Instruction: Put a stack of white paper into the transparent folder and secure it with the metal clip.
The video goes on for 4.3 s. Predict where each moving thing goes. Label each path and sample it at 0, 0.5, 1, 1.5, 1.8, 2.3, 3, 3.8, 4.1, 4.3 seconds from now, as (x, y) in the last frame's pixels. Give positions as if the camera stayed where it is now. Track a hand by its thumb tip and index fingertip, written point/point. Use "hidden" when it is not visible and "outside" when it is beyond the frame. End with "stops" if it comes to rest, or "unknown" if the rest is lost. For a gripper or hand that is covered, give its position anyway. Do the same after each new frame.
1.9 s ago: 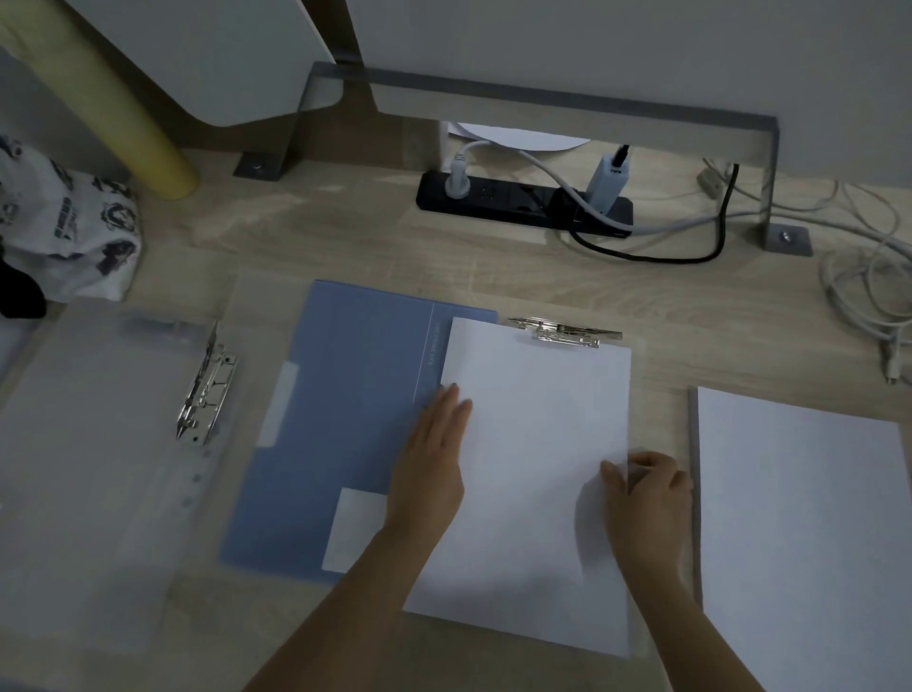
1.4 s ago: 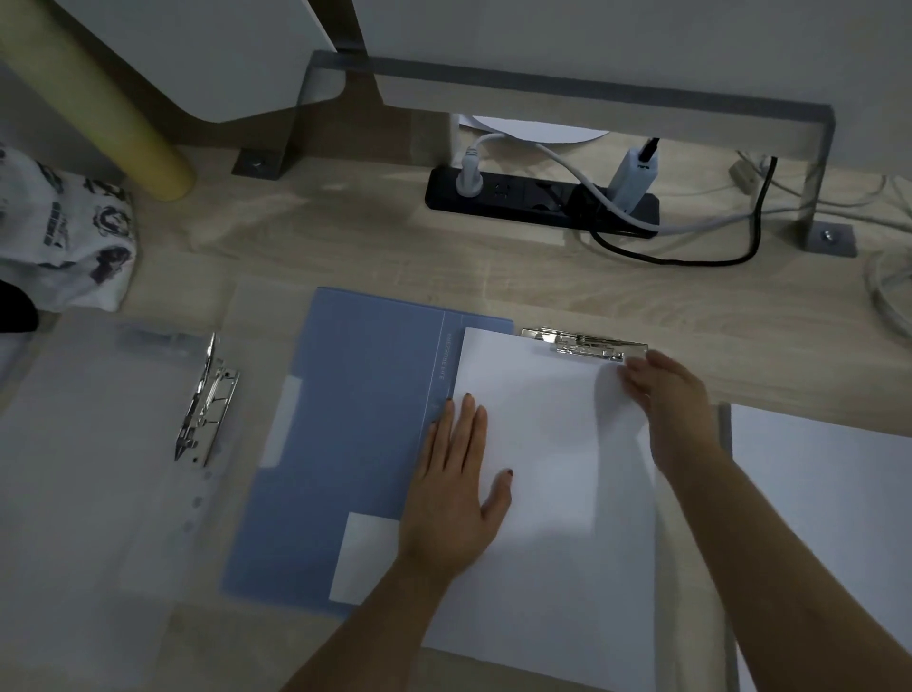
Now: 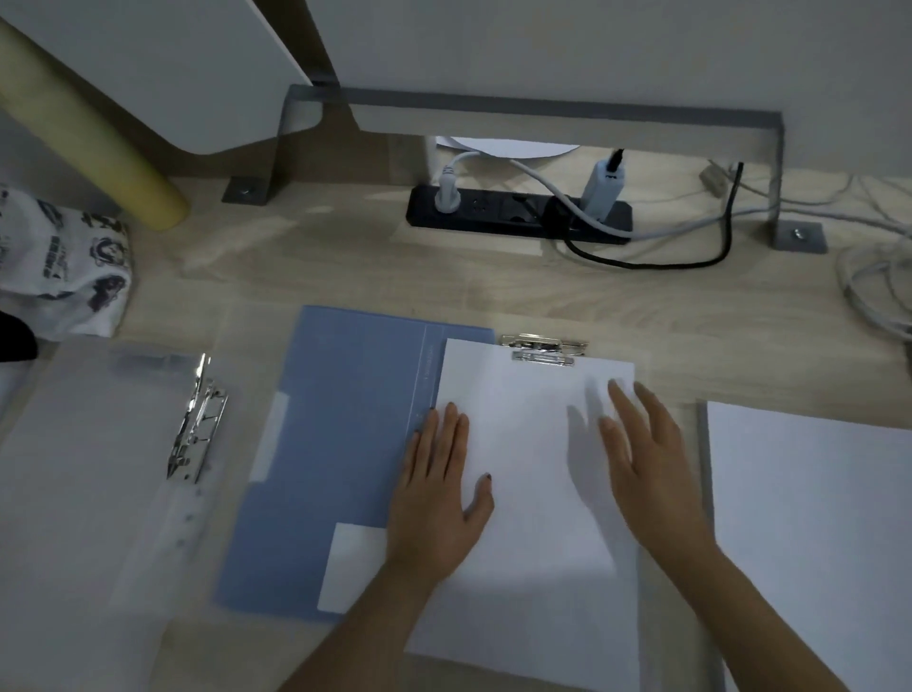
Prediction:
transparent folder with metal clips: (410, 485) (410, 485) (410, 485) (410, 485) (410, 485) (410, 485) (410, 485) (409, 464) (405, 465) (402, 467)
stack of white paper: (826, 564) (826, 564) (853, 604) (850, 601) (853, 601) (828, 589) (600, 488) (347, 455) (339, 448) (337, 446)
left hand: (481, 474)/(456, 417) (710, 546)/(699, 509) (759, 573)/(784, 556) (773, 572)/(802, 547) (771, 569)/(791, 544) (761, 562)/(742, 541) (500, 455)/(501, 424) (160, 421)/(189, 406) (167, 404)/(195, 381) (168, 405)/(197, 385)
right hand: (601, 415)/(607, 377) (798, 568)/(774, 537) (769, 563)/(782, 531) (808, 570)/(809, 539) (807, 568)/(794, 531) (812, 557)/(787, 531) (694, 538)/(676, 505) (349, 501)/(355, 470) (334, 492)/(355, 462) (336, 491)/(353, 464)

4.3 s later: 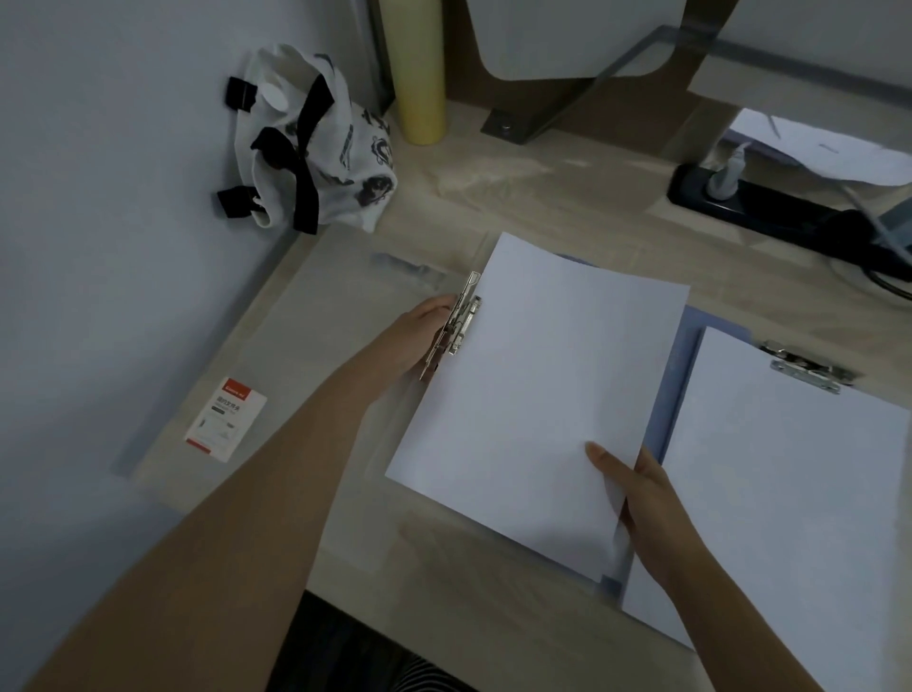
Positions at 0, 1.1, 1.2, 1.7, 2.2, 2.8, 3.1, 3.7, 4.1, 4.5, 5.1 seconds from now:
blue folder: (677, 374) (677, 374) (677, 374) (677, 374) (677, 374) (677, 374) (677, 374) (677, 374) (677, 374) (598, 429) (816, 458)
transparent folder with metal clips: (653, 439) (650, 440) (649, 440) (648, 441) (651, 440) (669, 455) (736, 477) (766, 509) (737, 500) stops
stack of white paper: (546, 398) (543, 408) (543, 408) (544, 409) (545, 410) (546, 408) (722, 428) (767, 510) (737, 500) (737, 500) hidden
left hand: (445, 312)/(474, 301) (443, 322)/(458, 355) (437, 323)/(451, 352) (438, 344)/(449, 382) (432, 374)/(436, 386) (454, 341)/(470, 359) (726, 413)/(741, 391) (713, 501)/(666, 431) (581, 424)/(543, 376) (560, 386)/(548, 408) (671, 366)/(686, 360)
right hand: (590, 442)/(591, 421) (588, 453)/(592, 430) (588, 454)/(590, 431) (587, 452)/(588, 431) (588, 450)/(592, 432) (575, 445)/(602, 402) (898, 474)/(732, 414) (903, 575)/(894, 563) (835, 543)/(892, 485) (731, 532)/(805, 461) outside/(887, 509)

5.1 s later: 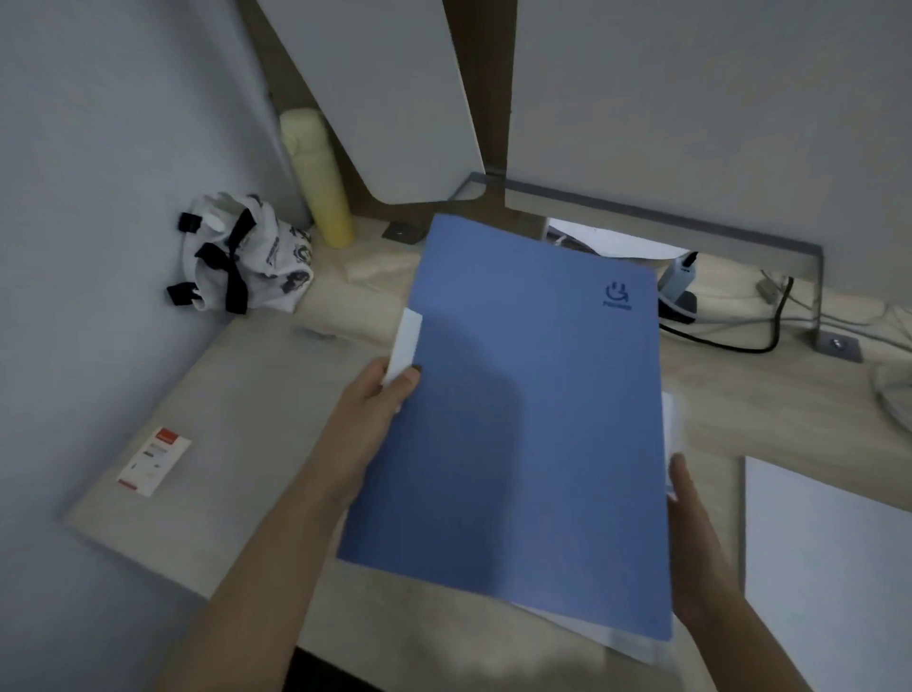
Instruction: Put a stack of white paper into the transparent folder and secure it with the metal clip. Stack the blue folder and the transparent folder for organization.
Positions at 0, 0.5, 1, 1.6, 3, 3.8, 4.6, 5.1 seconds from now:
blue folder: (524, 421) (603, 497) (585, 491) (463, 444) (411, 447) (463, 448) (375, 431) (353, 431)
transparent folder with metal clips: (598, 628) (598, 628) (591, 505) (444, 450) hidden hidden hidden hidden
transparent folder with metal clips: (242, 442) (242, 442) (242, 442) (242, 442) (254, 430) (644, 502) (584, 517) (579, 516)
left hand: (420, 366)/(436, 364) (520, 486)/(498, 439) (494, 495)/(470, 445) (379, 440)/(378, 406) (116, 397)/(112, 441) (514, 468)/(527, 434) (462, 467)/(435, 420) (487, 484)/(465, 426)
right hand: (660, 456)/(596, 460) (675, 545)/(669, 527) (648, 540)/(645, 531) (540, 496)/(558, 476) (313, 436)/(329, 416) (732, 557)/(729, 538) (662, 551)/(682, 520) (663, 551)/(664, 530)

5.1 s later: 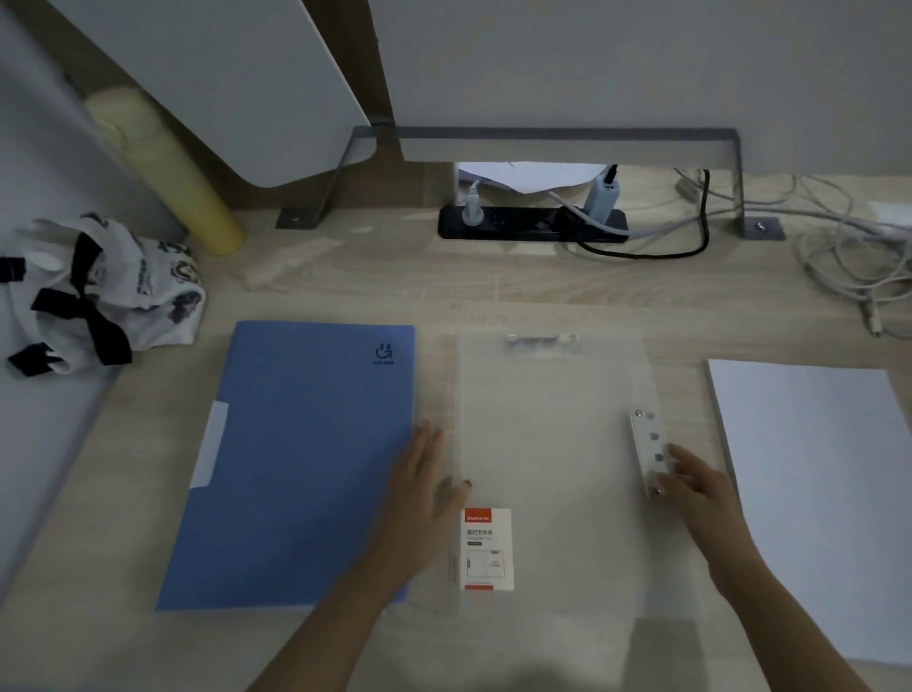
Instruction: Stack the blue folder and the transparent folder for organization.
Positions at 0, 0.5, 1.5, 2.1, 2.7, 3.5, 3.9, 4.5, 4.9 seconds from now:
transparent folder with metal clips: (570, 468) (567, 468) (429, 467) (445, 462) (451, 458) (455, 460) stops
left hand: (470, 471)/(430, 415) (504, 459)/(473, 427) (227, 432)/(268, 448) (229, 477)/(253, 473) (239, 480)/(253, 479) (256, 368)/(237, 415) (291, 377)/(277, 361) (500, 377)/(478, 363) (501, 376)/(477, 352)
right hand: (660, 480)/(654, 457) (692, 448)/(696, 420) (421, 508)/(460, 437) (402, 506)/(438, 429) (407, 507)/(444, 429) (392, 513)/(446, 428) (430, 463)/(463, 420) (521, 357)/(522, 333) (530, 352)/(522, 335)

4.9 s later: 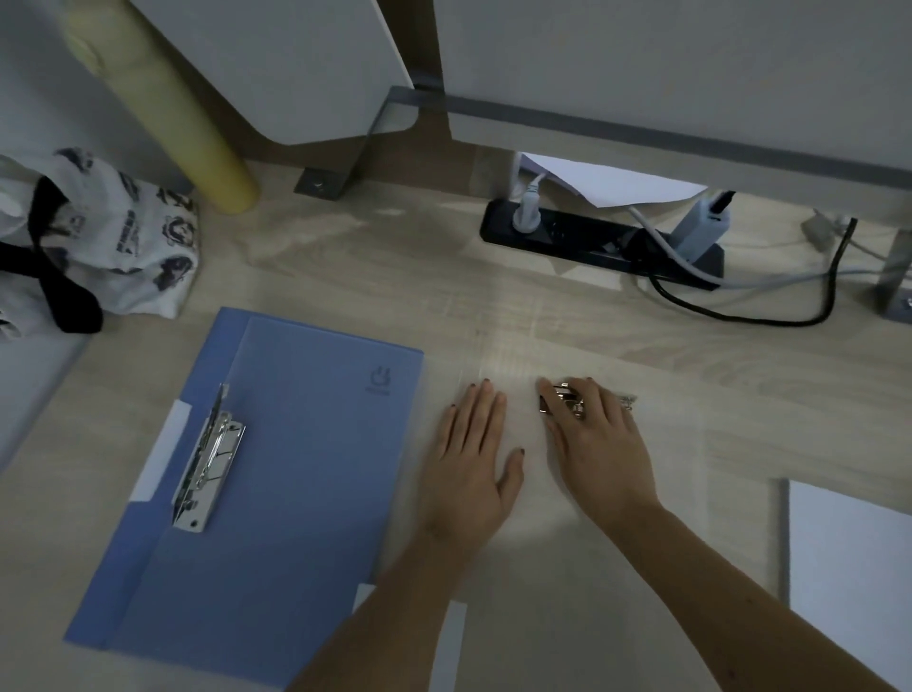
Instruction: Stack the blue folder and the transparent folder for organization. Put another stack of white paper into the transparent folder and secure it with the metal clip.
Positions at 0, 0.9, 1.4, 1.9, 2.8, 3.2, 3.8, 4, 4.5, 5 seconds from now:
stack of white paper: (858, 592) (858, 592) (858, 592) (858, 592) outside outside outside outside outside (599, 625)
left hand: (514, 441)/(493, 397) (509, 451)/(496, 398) (521, 481)/(521, 419) (819, 678)/(791, 632) outside/(905, 674) outside/(903, 669) outside/(854, 658) outside/(832, 657) (781, 677)/(776, 607) (496, 577)/(499, 575)
right hand: (556, 419)/(552, 389) (678, 423)/(674, 402) (780, 651)/(762, 611) outside/(882, 662) outside outside/(896, 680) outside outside/(881, 690) outside (690, 628)/(671, 596)

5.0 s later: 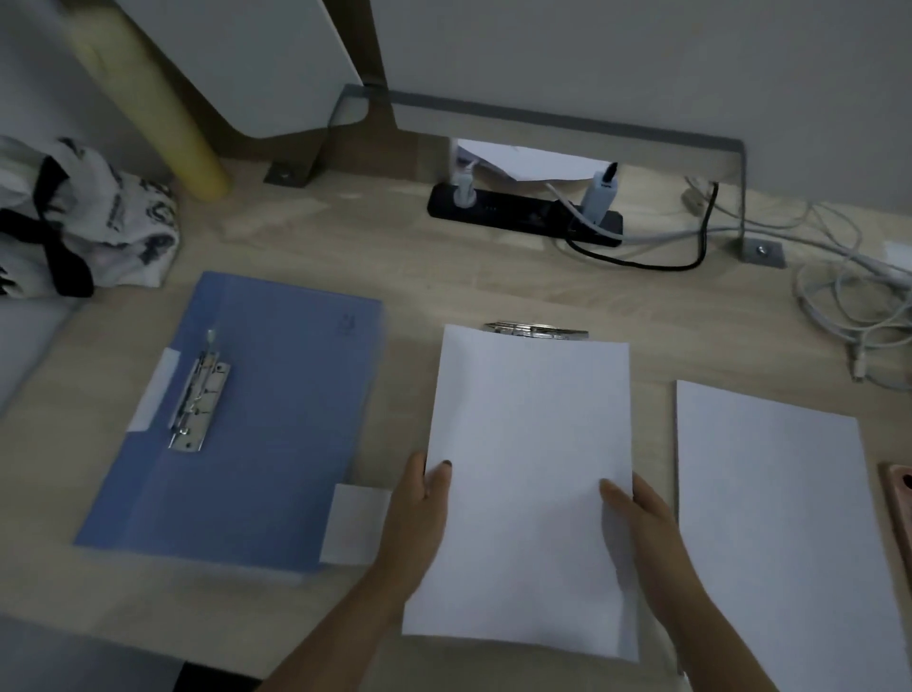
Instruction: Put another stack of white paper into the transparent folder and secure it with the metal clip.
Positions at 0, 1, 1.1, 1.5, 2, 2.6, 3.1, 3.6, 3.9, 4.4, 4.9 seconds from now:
stack of white paper: (530, 482) (512, 467) stops
left hand: (450, 461)/(453, 465) (421, 436)/(416, 453) (422, 436)/(417, 453) (423, 435)/(418, 453) (423, 437)/(418, 455) (423, 437)/(414, 447) (467, 435)/(477, 395) (500, 409)/(484, 363) stops
right hand: (602, 484)/(589, 468) (577, 454)/(575, 458) (581, 455)/(579, 456) (584, 455)/(593, 455) (582, 454)/(599, 451) (581, 456)/(610, 458) (578, 459)/(572, 421) (578, 412)/(579, 384) (570, 339)/(574, 308) (512, 340)/(502, 301) (499, 350)/(494, 325)

